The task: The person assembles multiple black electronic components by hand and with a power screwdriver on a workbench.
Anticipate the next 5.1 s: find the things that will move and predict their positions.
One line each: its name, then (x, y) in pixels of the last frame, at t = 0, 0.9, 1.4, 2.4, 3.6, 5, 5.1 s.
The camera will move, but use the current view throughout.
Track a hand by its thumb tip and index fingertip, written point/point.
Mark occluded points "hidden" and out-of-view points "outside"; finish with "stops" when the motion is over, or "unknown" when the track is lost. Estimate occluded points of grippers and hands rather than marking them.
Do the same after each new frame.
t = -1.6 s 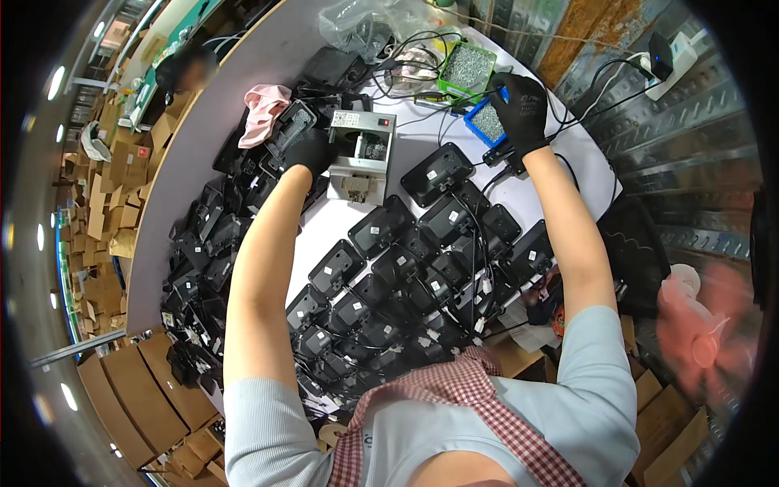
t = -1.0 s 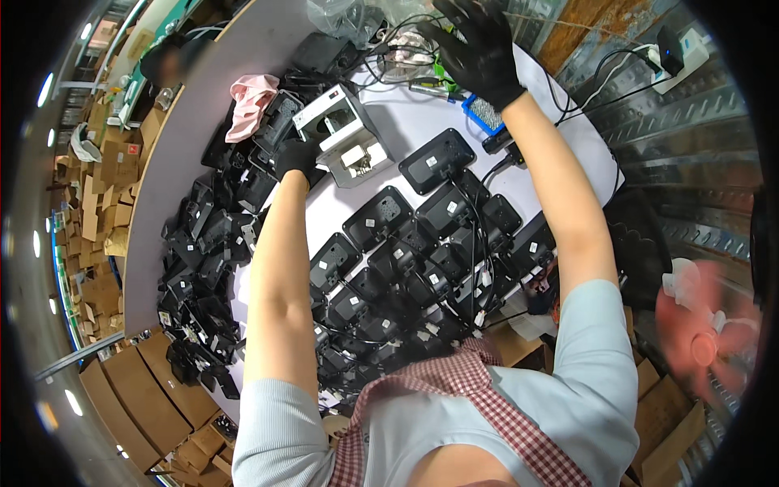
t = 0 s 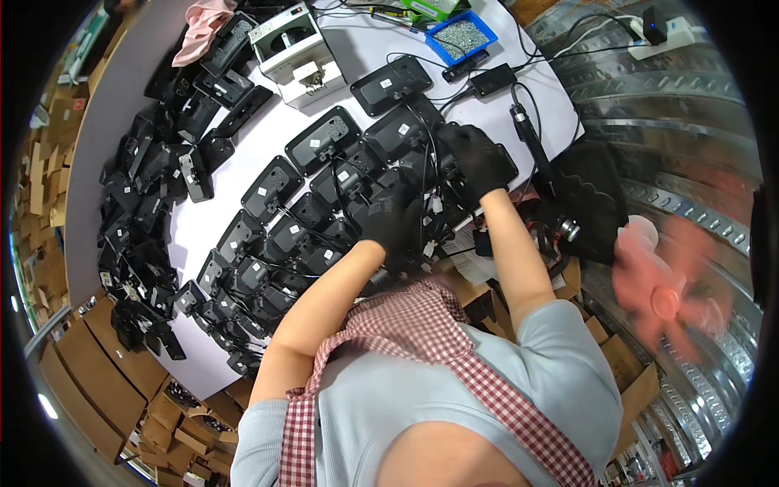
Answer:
black display unit with cable: (391, 84) (391, 84) (391, 84) (391, 84) (409, 111) (423, 113) (441, 138)
bunch of black display units: hidden hidden hidden (450, 152) (442, 214) (461, 185) (466, 187)
left hand: (420, 202)/(409, 196) (427, 177)/(431, 158) (415, 164)/(425, 142) (437, 118)/(443, 110) (438, 140)/(440, 128) (431, 151)/(447, 145) (462, 182)/(478, 180)
right hand: (447, 136)/(454, 134) (432, 266)/(440, 254) (425, 291)/(431, 278) (576, 237)/(566, 236) (464, 220)/(475, 209) (470, 174)/(449, 183) (480, 170)/(455, 169)

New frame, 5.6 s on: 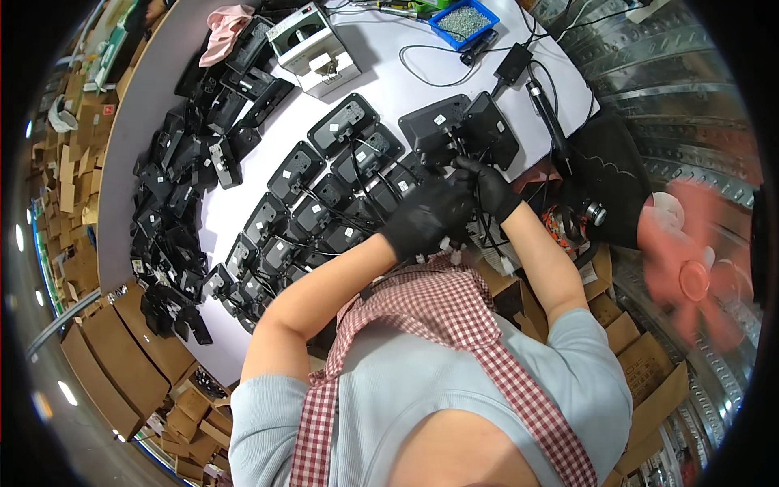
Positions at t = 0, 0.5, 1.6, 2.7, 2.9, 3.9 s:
bunch of black display units: (460, 136) (462, 146) (469, 147) (450, 132) (455, 135) (271, 401)
bunch of black display units: (344, 127) (352, 121) (380, 169) (388, 185) (392, 194) (351, 458)
left hand: (459, 211)/(462, 194) (371, 130)/(360, 138) (414, 192)/(396, 197) (461, 197)/(465, 190) (445, 175)/(446, 162) (358, 447)/(361, 447)
right hand: (461, 160)/(460, 167) (469, 157)/(471, 163) (472, 158)/(477, 173) (458, 151)/(447, 162) (481, 117)/(454, 121) (260, 393)/(269, 400)

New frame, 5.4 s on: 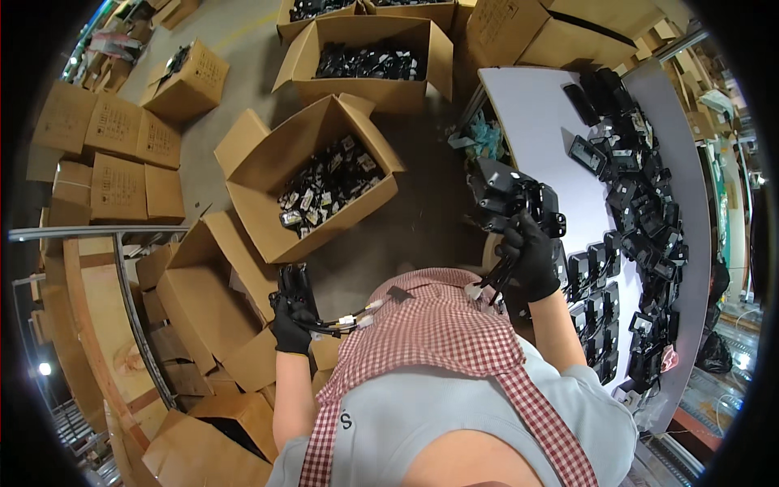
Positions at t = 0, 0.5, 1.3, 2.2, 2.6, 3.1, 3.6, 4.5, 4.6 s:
bunch of black display units: (517, 201) (477, 158) (372, 40) (369, 60) hidden hidden hidden hidden hidden
bunch of black display units: (295, 292) (302, 264) (312, 114) (324, 77) hidden hidden hidden hidden hidden
bunch of black display units: hidden hidden hidden hidden hidden (551, 267) (551, 267) (539, 278) (538, 271)
left hand: (282, 291)/(288, 277) (293, 263)/(294, 247) (308, 118)/(314, 120) (347, 76)/(352, 81) (363, 112)/(365, 113) (468, 180)/(474, 183) (502, 242)/(506, 243) (520, 282)/(518, 286) (521, 284)/(519, 287)
right hand: (525, 212)/(519, 225) (484, 164)/(479, 177) (359, 53)/(356, 54) (398, 72)/(395, 76) (329, 43)/(321, 48) (326, 59)/(316, 63) (594, 260)/(585, 231) (591, 270)/(598, 269) (594, 273)/(598, 273)

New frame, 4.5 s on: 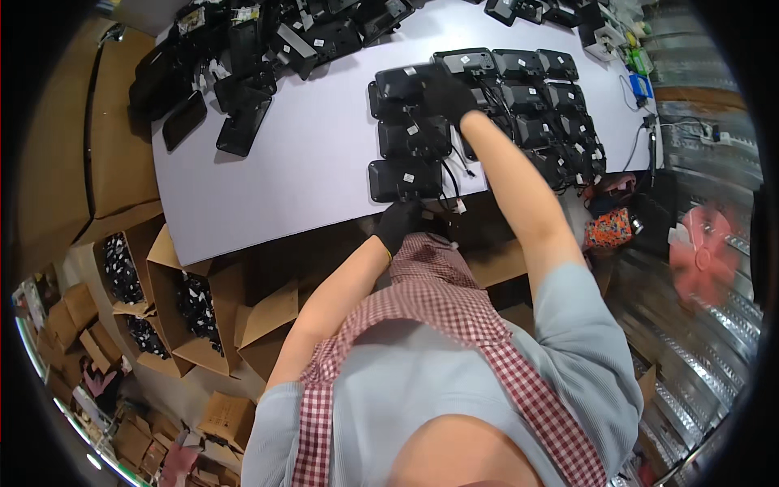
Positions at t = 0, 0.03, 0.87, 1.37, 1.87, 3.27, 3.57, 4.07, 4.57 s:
bunch of black display units: (405, 180) (396, 182) (395, 179) (331, 166) (218, 254) (260, 236) (265, 247) (329, 204) (358, 156)
bunch of black display units: (408, 95) (399, 99) (420, 141) (417, 113) (357, 129) (386, 183) (394, 189) (370, 137) (368, 135)
left hand: (409, 209)/(414, 206) (411, 208)/(416, 205) (417, 195)/(426, 205) (343, 175)/(350, 183) (247, 289)/(257, 279) (316, 309)/(316, 287) (326, 318)/(323, 298) (344, 221)/(355, 219) (373, 179)/(394, 173)
right hand: (398, 104)/(397, 87) (403, 105)/(404, 91) (407, 167)/(413, 154) (424, 136)/(421, 135) (399, 148)/(398, 158) (417, 240)/(406, 229) (420, 249)/(410, 235) (383, 179)/(379, 166) (379, 206)/(380, 199)

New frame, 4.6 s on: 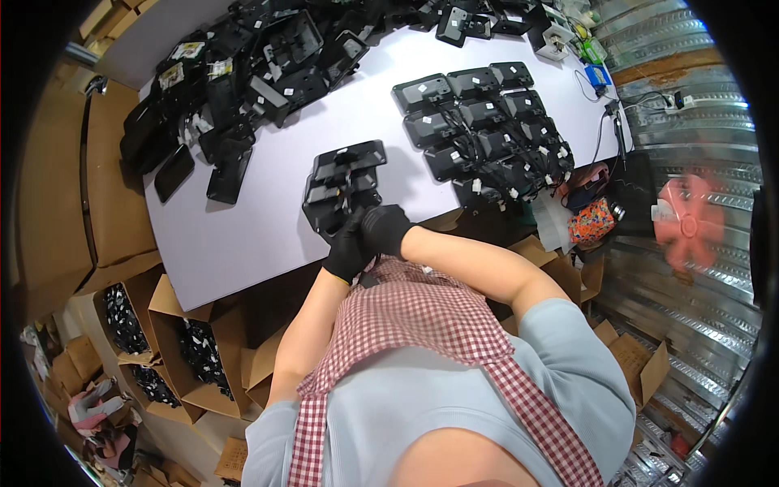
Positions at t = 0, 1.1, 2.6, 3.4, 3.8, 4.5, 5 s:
bunch of black display units: (341, 189) (327, 185) (340, 161) (334, 162) (331, 162) (325, 167) (280, 234)
bunch of black display units: (424, 97) (432, 126) (362, 135) hidden hidden hidden hidden
bunch of black display units: (477, 192) (477, 192) (477, 192) (474, 187) (487, 90) (466, 102) (475, 83)
left hand: (357, 209)/(376, 201) (361, 198)/(364, 208) (351, 190)/(365, 174) (338, 167)/(340, 179) (336, 168)/(341, 175) (334, 173)/(344, 168) (289, 237)/(296, 239)
right hand: (365, 234)/(366, 227) (454, 141)/(459, 130) (357, 186)/(360, 166) (474, 206)/(477, 194) (503, 112)/(504, 107) (481, 122)/(479, 105) (484, 86)/(474, 81)

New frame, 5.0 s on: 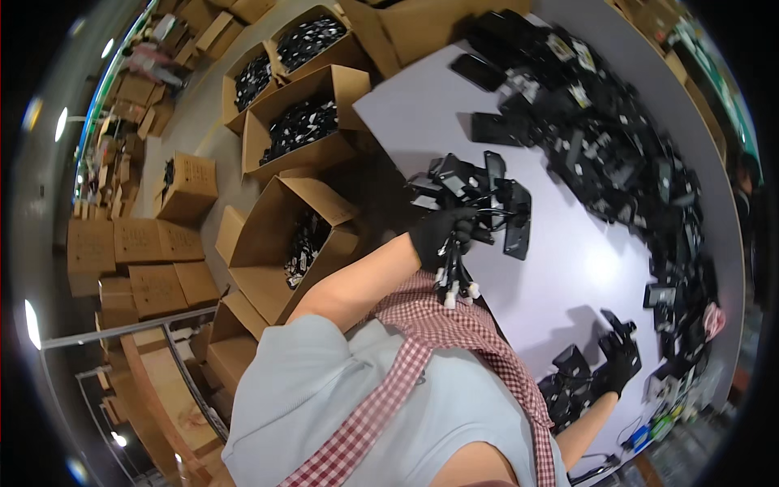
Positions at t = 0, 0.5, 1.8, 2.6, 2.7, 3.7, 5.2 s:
bunch of black display units: (477, 201) (286, 175) (319, 130) (306, 134) (306, 134) hidden hidden
bunch of black display units: (618, 338) (484, 170) (351, 105) (339, 102) (340, 104) hidden hidden
black display unit with cable: hidden hidden hidden hidden hidden (570, 377) (585, 365)
left hand: (477, 211)/(477, 218) (295, 177)/(300, 177) (315, 129)/(319, 127) (302, 195)/(304, 199) (301, 195)/(303, 198) (377, 211)/(384, 211) (549, 371)/(549, 373)
right hand: (617, 347)/(620, 337) (491, 182)/(492, 175) (354, 98)/(357, 97) (331, 109)/(335, 111) (328, 116)/(332, 118) (427, 242)/(434, 237) (579, 385)/(584, 379)

